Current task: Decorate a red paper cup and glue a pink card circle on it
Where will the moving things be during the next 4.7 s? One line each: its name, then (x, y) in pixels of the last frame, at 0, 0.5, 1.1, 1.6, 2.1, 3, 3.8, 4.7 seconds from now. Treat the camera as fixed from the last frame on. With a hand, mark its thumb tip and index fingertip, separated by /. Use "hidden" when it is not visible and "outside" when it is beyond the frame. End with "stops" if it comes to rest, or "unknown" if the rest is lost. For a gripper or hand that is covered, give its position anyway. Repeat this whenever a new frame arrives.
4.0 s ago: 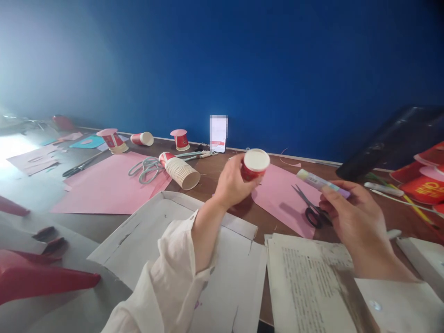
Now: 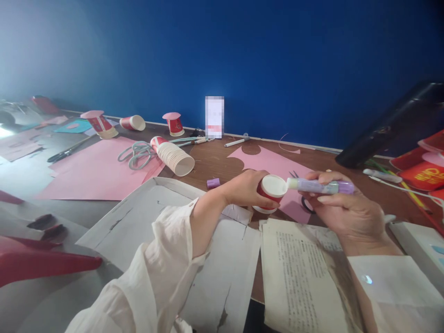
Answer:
purple glue stick: (321, 186) (318, 183) (315, 181) (313, 181) (311, 179) (318, 176) (316, 182) (326, 180)
left hand: (281, 207)/(273, 185) (280, 207)/(273, 185) (280, 208)/(273, 184) (280, 207)/(272, 182) (280, 208)/(272, 184) (281, 208)/(273, 184) (284, 210)/(270, 183) (276, 212)/(280, 173)
right hand: (319, 195)/(323, 183) (314, 182)/(311, 174) (315, 173)/(305, 177) (307, 172)/(312, 180) (315, 171)/(301, 166) (310, 179)/(315, 159) (302, 186)/(304, 173) (318, 175)/(319, 176)

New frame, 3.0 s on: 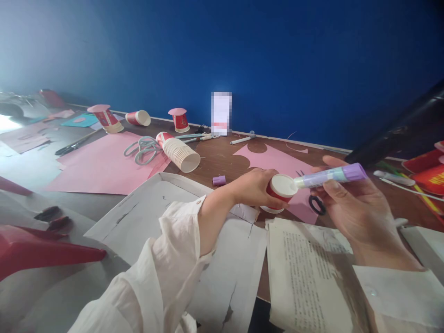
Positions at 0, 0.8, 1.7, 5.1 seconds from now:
purple glue stick: (330, 177) (329, 182) (340, 181) (339, 182)
left hand: (289, 208)/(281, 183) (292, 210)/(277, 182) (285, 212)/(288, 172) (284, 218)/(281, 185)
right hand: (323, 179)/(327, 159) (313, 186)/(316, 173) (331, 176)/(331, 176) (317, 177)/(318, 179)

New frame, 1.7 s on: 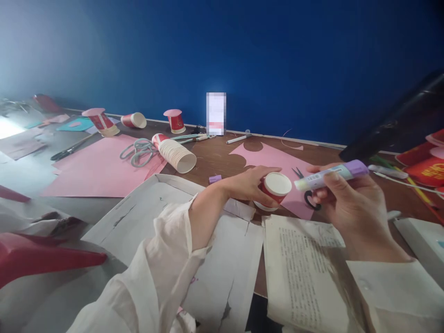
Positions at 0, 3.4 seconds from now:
left hand: (280, 208)/(283, 169) (279, 215)/(276, 182)
right hand: (323, 171)/(323, 171) (310, 173)/(311, 175)

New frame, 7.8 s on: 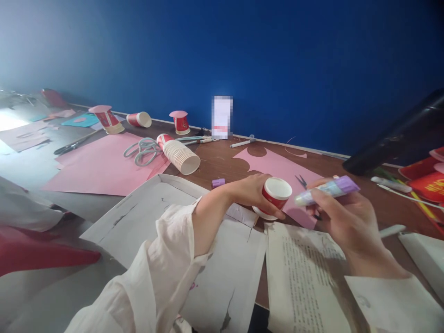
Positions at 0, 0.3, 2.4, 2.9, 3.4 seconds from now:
purple glue stick: (327, 191) (338, 188) (335, 193) (335, 190) (330, 197)
left hand: (286, 219)/(280, 191) (274, 218)/(285, 179) (281, 223)/(279, 193) stops
right hand: (311, 188)/(309, 188) (328, 187)/(322, 182) (316, 187)/(316, 189) (318, 184)/(321, 183) (313, 195)/(313, 191)

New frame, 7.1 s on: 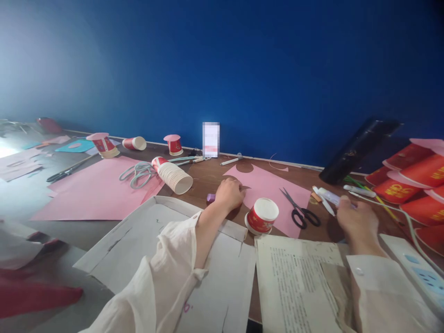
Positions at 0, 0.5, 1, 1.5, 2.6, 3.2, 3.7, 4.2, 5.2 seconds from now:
purple glue stick: (335, 199) (329, 202) (329, 203) (328, 203) (322, 211) stops
pink card circle: hidden hidden hidden hidden (255, 198) (260, 187) (271, 186) (271, 204) (266, 207)
left hand: (245, 191)/(241, 191) (248, 194)/(243, 193) (242, 191)/(242, 189) (241, 191)/(242, 191) (242, 193)/(243, 194) (241, 184)/(245, 184) (255, 168)/(255, 179) (262, 189)/(253, 194) (266, 198)/(249, 201)
right hand: (342, 196)/(341, 203) (338, 199)/(336, 206) (344, 200)/(342, 205) (342, 195)/(353, 197) (260, 195)/(263, 200) (264, 183)/(267, 187) (287, 180)/(290, 186) (283, 193)/(288, 206) (277, 203)/(282, 211)

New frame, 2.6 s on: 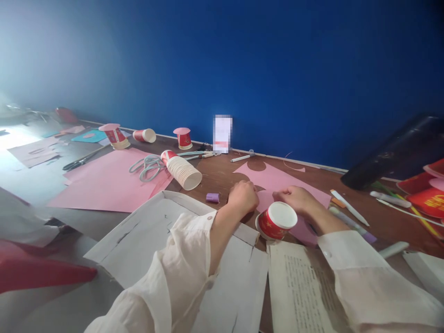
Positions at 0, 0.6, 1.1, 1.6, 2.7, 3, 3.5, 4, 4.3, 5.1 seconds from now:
pink card circle: (266, 199) (274, 188) (290, 189) (288, 209) (283, 212) stops
left hand: (253, 192)/(254, 193) (252, 183)/(257, 183) (273, 167)/(270, 179) (280, 192)/(268, 196) (285, 202)/(263, 203) (284, 201)/(263, 203) (282, 203)/(267, 205) stops
right hand: (273, 196)/(276, 201) (279, 184)/(282, 189) (310, 184)/(313, 190) (304, 198)/(308, 212) (296, 209)/(301, 217) (294, 210)/(303, 221) (293, 209)/(301, 221) stops

